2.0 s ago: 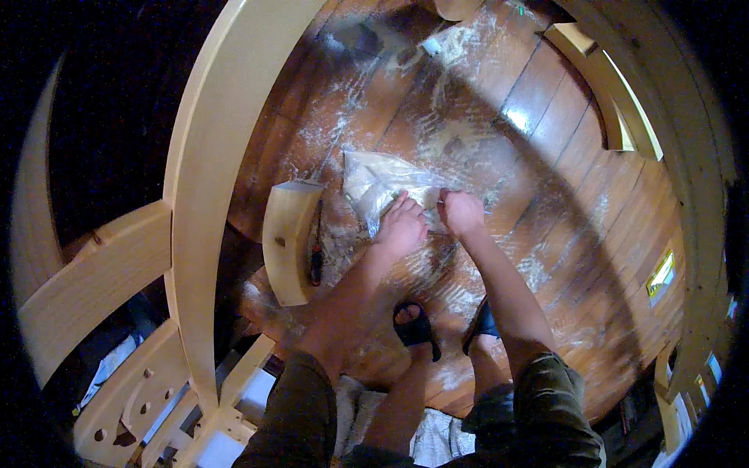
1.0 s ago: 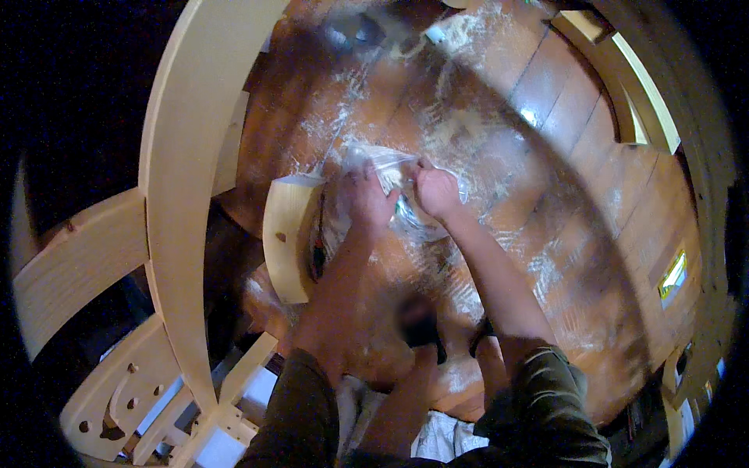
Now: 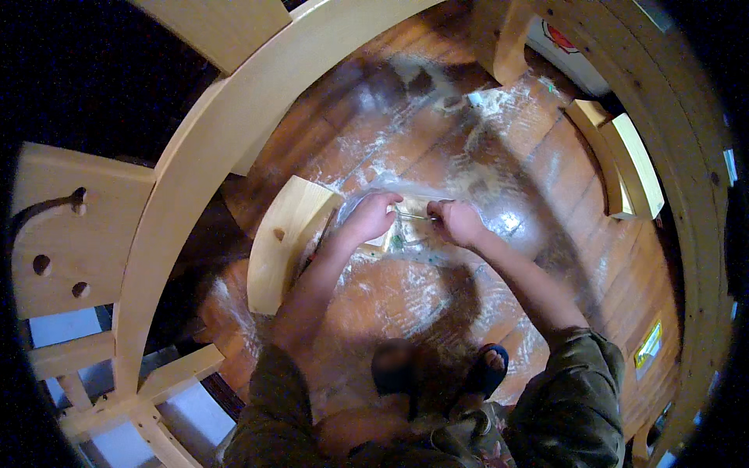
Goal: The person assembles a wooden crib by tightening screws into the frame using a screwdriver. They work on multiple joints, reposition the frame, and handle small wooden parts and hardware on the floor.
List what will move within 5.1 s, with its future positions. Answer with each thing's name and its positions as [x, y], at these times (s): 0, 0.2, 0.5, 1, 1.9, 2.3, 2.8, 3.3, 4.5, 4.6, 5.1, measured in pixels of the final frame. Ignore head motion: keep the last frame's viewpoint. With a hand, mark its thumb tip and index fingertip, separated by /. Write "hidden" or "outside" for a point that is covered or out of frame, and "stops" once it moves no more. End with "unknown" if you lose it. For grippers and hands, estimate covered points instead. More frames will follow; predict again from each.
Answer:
clear plastic parts bag: [407, 220] [407, 220] [406, 218] [403, 222] [392, 219] [387, 217] [399, 213] [396, 210] [419, 215] [419, 214] [414, 222]
small wooden block: [379, 238] [379, 238] [381, 236] [384, 232] [378, 232] [373, 231] [377, 224] [352, 200] [391, 234] stops
bunch of long metal bolts: [404, 215] [416, 216] hidden hidden hidden [360, 214] [368, 214] [338, 175] [385, 210] [385, 209] [382, 215]
left hand: [392, 212]/[398, 199] [403, 223]/[404, 219] [378, 229]/[374, 227] [365, 208]/[367, 212] [352, 210]/[348, 207] [351, 202]/[346, 199] [382, 229]/[360, 214] [352, 193]/[329, 188] [397, 230]/[376, 222] stops
right hand: [438, 223]/[435, 213] [442, 223]/[439, 212] [428, 229]/[431, 223] [415, 234]/[418, 229] [408, 214]/[404, 206] [406, 215]/[406, 202] [419, 191]/[419, 181] [379, 243]/[371, 234] [431, 217]/[432, 208] [430, 221]/[430, 214] [440, 226]/[438, 221]

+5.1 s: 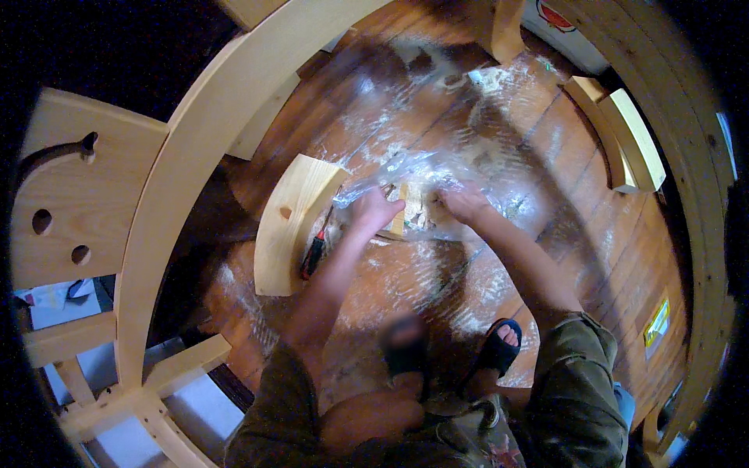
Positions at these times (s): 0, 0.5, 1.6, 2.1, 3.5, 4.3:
small wooden block: [398, 211] [397, 210] [410, 235] [410, 236] hidden hidden
bunch of long metal bolts: [389, 191] [387, 190] [401, 197] [401, 201] hidden hidden
left hand: [402, 206]/[383, 193] [401, 202]/[388, 189] [411, 217]/[413, 220] [416, 223]/[413, 223] [454, 256]/[448, 269] unknown
right hand: [447, 200]/[444, 196] [441, 184]/[444, 184] [448, 197]/[434, 197] [444, 198]/[435, 197] [479, 270]/[482, 272] unknown

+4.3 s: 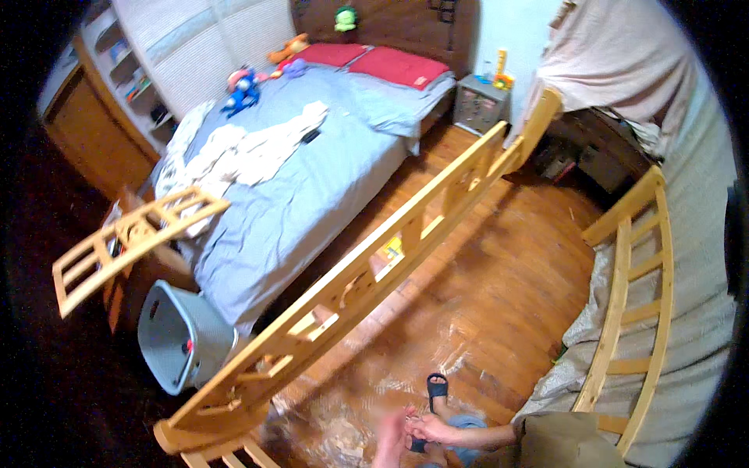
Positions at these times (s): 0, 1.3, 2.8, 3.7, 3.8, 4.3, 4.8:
bunch of long metal bolts: hidden hidden hidden [101, 294] [93, 299] [89, 315] hidden
short wooden crib panel with moon cutout: [138, 236] [138, 236] [127, 235] [111, 243] [109, 243] [128, 274] [138, 266]
left hand: [397, 409]/[406, 409] [457, 209]/[462, 211] [102, 287]/[110, 293] [106, 276]/[103, 282] [100, 280]/[97, 287] [95, 296]/[92, 308] [100, 334]/[99, 332]
right hand: [406, 421]/[407, 429] [502, 223]/[500, 227] [381, 268]/[378, 262] [234, 230]/[233, 227] [194, 225]/[193, 219] [155, 247]/[162, 253] [144, 241]/[150, 241]

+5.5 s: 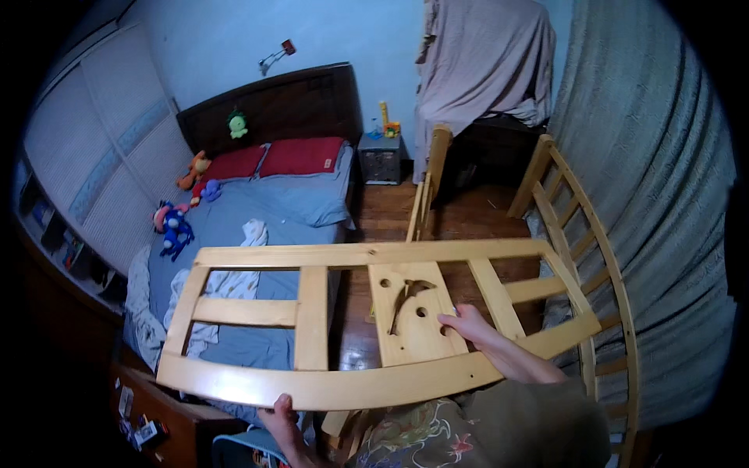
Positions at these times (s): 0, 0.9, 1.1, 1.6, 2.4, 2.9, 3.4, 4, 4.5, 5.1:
short wooden crib panel with moon cutout: [380, 318] [493, 229] [483, 191] [525, 175] [517, 155] [505, 132] [509, 151] [488, 185] [468, 184] [441, 172]
long wooden crib side frame: [418, 220] [418, 220] [418, 220] [418, 220] [418, 220] [418, 220] [418, 220] [419, 209] [403, 214] [371, 223]
left hand: [282, 395]/[275, 390] [463, 209]/[458, 210] [479, 173]/[474, 176] [540, 151]/[533, 142] [537, 125]/[530, 117] [525, 123]/[520, 118] [496, 134]/[493, 135] [426, 152]/[430, 142] [405, 146]/[408, 138] [372, 147]/[376, 138]
right hand: [440, 319]/[440, 320] [534, 281]/[528, 287] [542, 256]/[533, 263] [555, 229]/[547, 236] [552, 207]/[550, 212] [519, 160]/[523, 157] [522, 164]/[523, 165] [525, 200]/[523, 198] [513, 188]/[509, 184] [480, 171]/[476, 169]

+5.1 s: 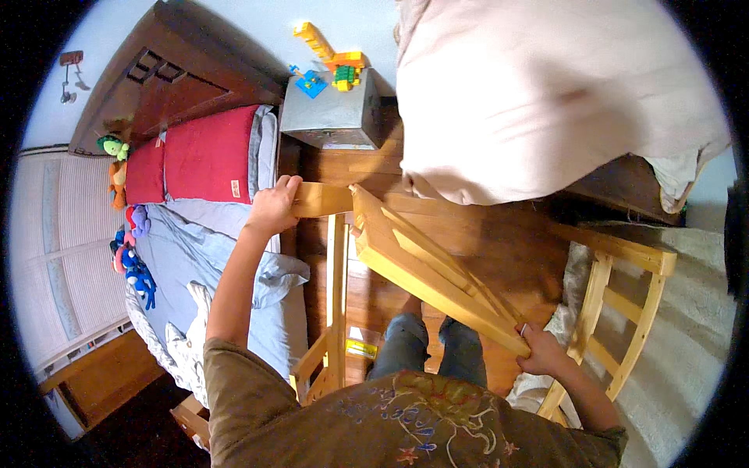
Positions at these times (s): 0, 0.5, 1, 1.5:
metal hex key and bolts: [523, 331] [506, 298] [491, 295] [489, 284]
long wooden crib side frame: [335, 302] [337, 286] [354, 285] [357, 282]
right hand: [520, 359]/[521, 332] [510, 325]/[510, 301] [495, 317]/[496, 295] [494, 306]/[491, 285]

